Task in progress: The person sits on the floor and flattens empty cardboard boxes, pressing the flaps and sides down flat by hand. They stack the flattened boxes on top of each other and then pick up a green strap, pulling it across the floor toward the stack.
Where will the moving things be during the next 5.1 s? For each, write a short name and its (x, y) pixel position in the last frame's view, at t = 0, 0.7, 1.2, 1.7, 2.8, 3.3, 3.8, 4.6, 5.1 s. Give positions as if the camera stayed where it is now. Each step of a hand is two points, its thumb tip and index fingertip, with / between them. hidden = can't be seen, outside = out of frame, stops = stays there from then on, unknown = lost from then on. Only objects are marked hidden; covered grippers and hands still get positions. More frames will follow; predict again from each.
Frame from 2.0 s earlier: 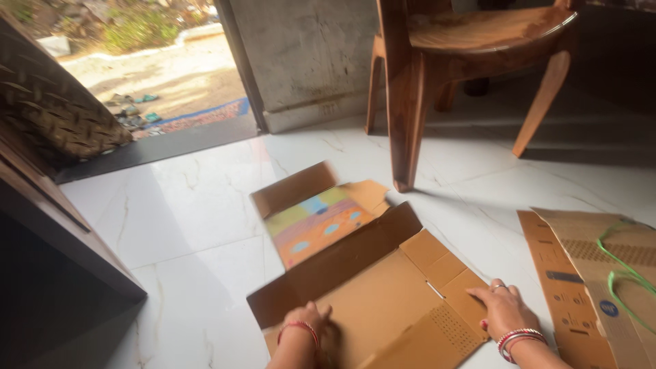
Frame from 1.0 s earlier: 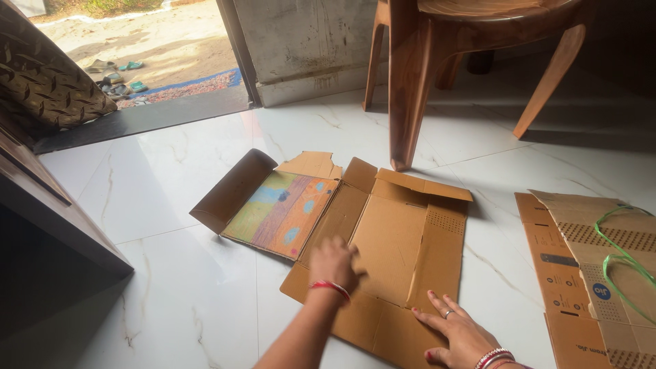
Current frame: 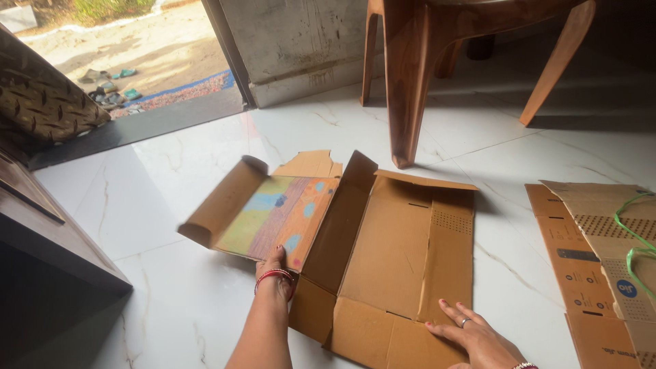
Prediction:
brown cardboard box with a colorful drawing inside: (346, 244) (365, 233) (385, 237) (372, 234) (347, 224) (385, 237) (448, 256) (437, 278) (418, 291)
left hand: (277, 244)/(275, 247) (330, 238)/(328, 237) (359, 256)/(353, 250) (347, 251)/(343, 248) (309, 243)/(307, 245) (367, 263)/(364, 257) (416, 338)/(407, 266) (385, 347)/(369, 295) (347, 298)/(331, 271)
right hand: outside/(429, 327) outside/(428, 328) outside/(426, 326) (438, 261)/(436, 214) (418, 245)/(414, 198) (426, 243)/(445, 196) (538, 258)/(559, 259) outside/(427, 317) outside/(408, 342)

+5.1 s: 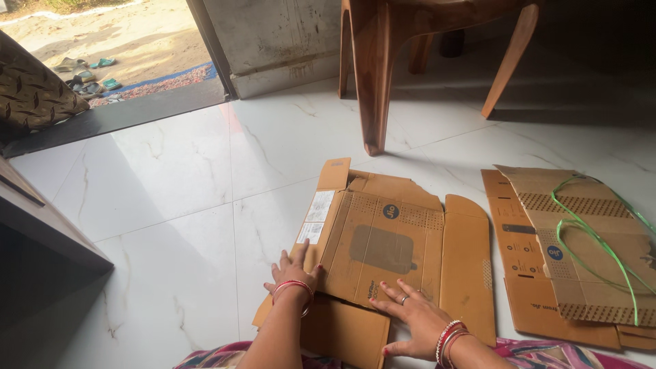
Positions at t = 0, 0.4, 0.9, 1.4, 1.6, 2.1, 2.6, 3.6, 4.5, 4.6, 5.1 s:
brown cardboard box with a colorful drawing inside: (381, 256) (379, 252) (382, 248) (366, 198) (356, 155) (438, 159) (435, 258) (393, 233) (381, 233) (380, 230) (383, 235)
left hand: (319, 267)/(305, 244) (325, 271)/(316, 245) (315, 249)/(284, 252) (300, 210)/(280, 206) (281, 175)/(261, 187) (349, 211)/(344, 213) (417, 305)/(412, 302) (388, 298)/(356, 257) (277, 215)/(250, 229) (276, 219)/(251, 238) (283, 248)/(287, 237)
right hand: (388, 355)/(372, 300) (382, 316)/(385, 274) (386, 320)/(391, 270) (389, 305)/(401, 247) (402, 275)/(425, 228) (434, 234)/(434, 223) (409, 285)/(408, 271) (424, 265)/(455, 224) (399, 320)/(396, 257) (401, 321)/(396, 257) (402, 330)/(398, 265)

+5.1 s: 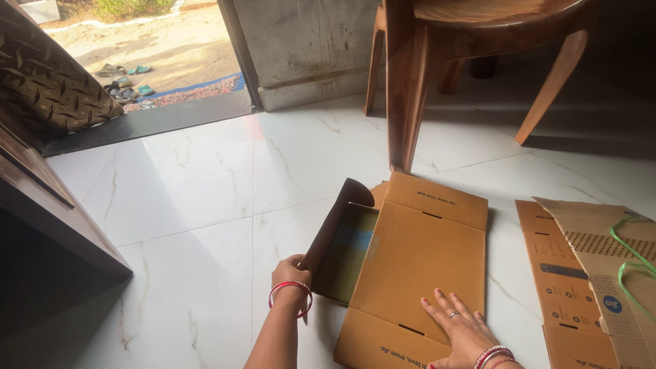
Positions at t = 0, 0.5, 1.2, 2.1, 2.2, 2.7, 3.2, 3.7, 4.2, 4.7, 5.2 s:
brown cardboard box with a colorful drawing inside: (410, 266) (408, 271) (407, 269) (403, 270) (404, 270) (405, 273) (401, 282) (401, 274) (396, 269) stops
left hand: (304, 271)/(308, 260) (314, 287)/(318, 233) (335, 196)/(330, 195) (339, 227)/(348, 184) (343, 230)/(350, 182) (318, 265)/(324, 224) (325, 348)/(345, 284) (371, 313)/(356, 266) (372, 315)/(354, 272) (374, 314)/(356, 271) (372, 310)/(354, 267)
right hand: outside/(424, 300) outside/(422, 303) (447, 361)/(423, 304) (454, 359)/(422, 307) (456, 361)/(422, 306) outside/(420, 302) outside/(421, 302) outside/(420, 301) (374, 292)/(375, 250) (372, 287)/(362, 229) (413, 357)/(408, 309)

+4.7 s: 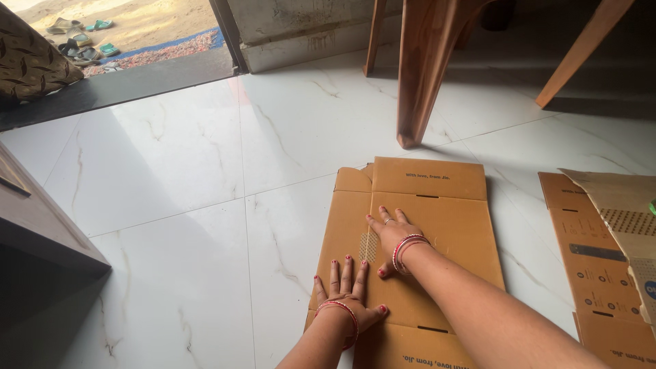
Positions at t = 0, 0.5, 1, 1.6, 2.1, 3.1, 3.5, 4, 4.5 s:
brown cardboard box with a colorful drawing inside: (410, 261) (407, 262) (418, 269) (419, 274) (432, 271) (427, 266) (428, 271) (422, 273) (431, 272)
left hand: (387, 313)/(363, 262) (385, 310)/(361, 260) (360, 277)/(344, 251) (364, 301)/(324, 288) (358, 276)/(317, 249) (341, 273)/(324, 240) (335, 321)/(321, 253) (378, 340)/(379, 281) (364, 332)/(349, 277)
right hand: (383, 282)/(368, 215) (435, 364)/(426, 307) (473, 334)/(482, 293) (477, 333)/(487, 307) (472, 329)/(525, 275) (465, 337)/(509, 276) (469, 339)/(510, 275) (471, 339)/(508, 274) (486, 322)/(521, 271)

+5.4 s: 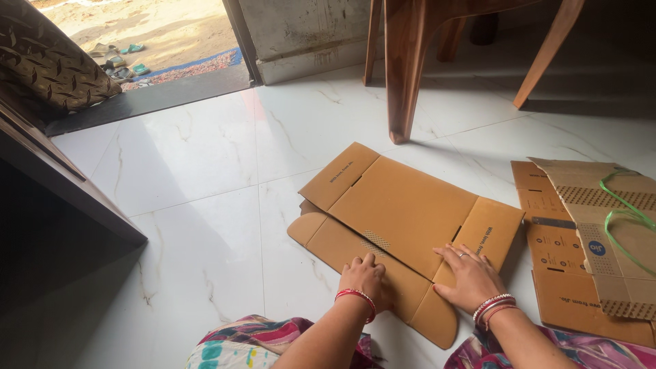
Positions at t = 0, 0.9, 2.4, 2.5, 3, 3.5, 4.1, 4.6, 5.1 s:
brown cardboard box with a colorful drawing inside: (402, 231) (412, 195) (406, 199) (402, 204) (405, 209) (410, 214) (414, 208) (398, 219) (390, 207)
left hand: (391, 311)/(377, 273) (383, 277)/(390, 266) (401, 294)/(390, 263) (404, 289)/(393, 259) (408, 271)/(397, 242) (425, 233)/(406, 215) (378, 179)/(395, 184) (393, 170)/(399, 187) (398, 153)/(386, 166)
right hand: (440, 288)/(436, 252) (500, 156)/(492, 147) (497, 210)/(524, 176) (493, 221)/(516, 189) (519, 219)/(517, 211) (538, 216)/(558, 208) (526, 240)/(528, 210) (548, 224)/(546, 198) (544, 228)/(528, 196)

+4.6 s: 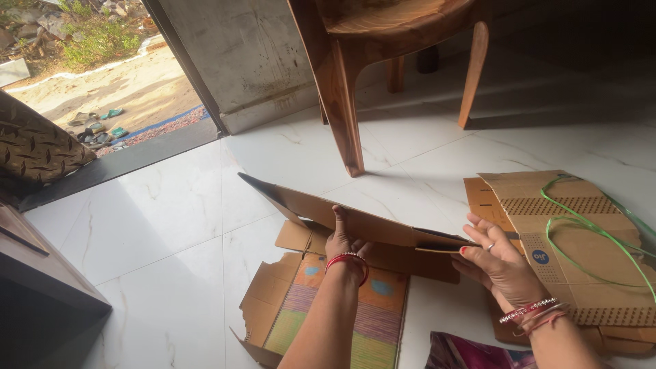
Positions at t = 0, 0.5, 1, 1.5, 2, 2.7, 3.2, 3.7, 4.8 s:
brown cardboard box with a colorful drawing inside: (343, 256) (329, 247) (348, 234) (335, 241) (327, 253) (339, 253) (343, 238) (346, 220) (351, 274)
left hand: (334, 210)/(349, 224) (329, 196)/(327, 208) (304, 240)/(283, 238) (301, 274)/(287, 282) (296, 264)/(299, 265) (357, 355)/(343, 323) (368, 304)/(361, 292) (384, 296)/(361, 284) (265, 304)/(236, 265)
right hand: (468, 246)/(472, 220) (461, 251)/(456, 220) (418, 291)/(413, 246) (416, 272)/(421, 266) (393, 303)/(387, 276) (413, 287)/(410, 287) (424, 275)/(440, 263) (432, 260)/(454, 230) (405, 312)/(427, 269)

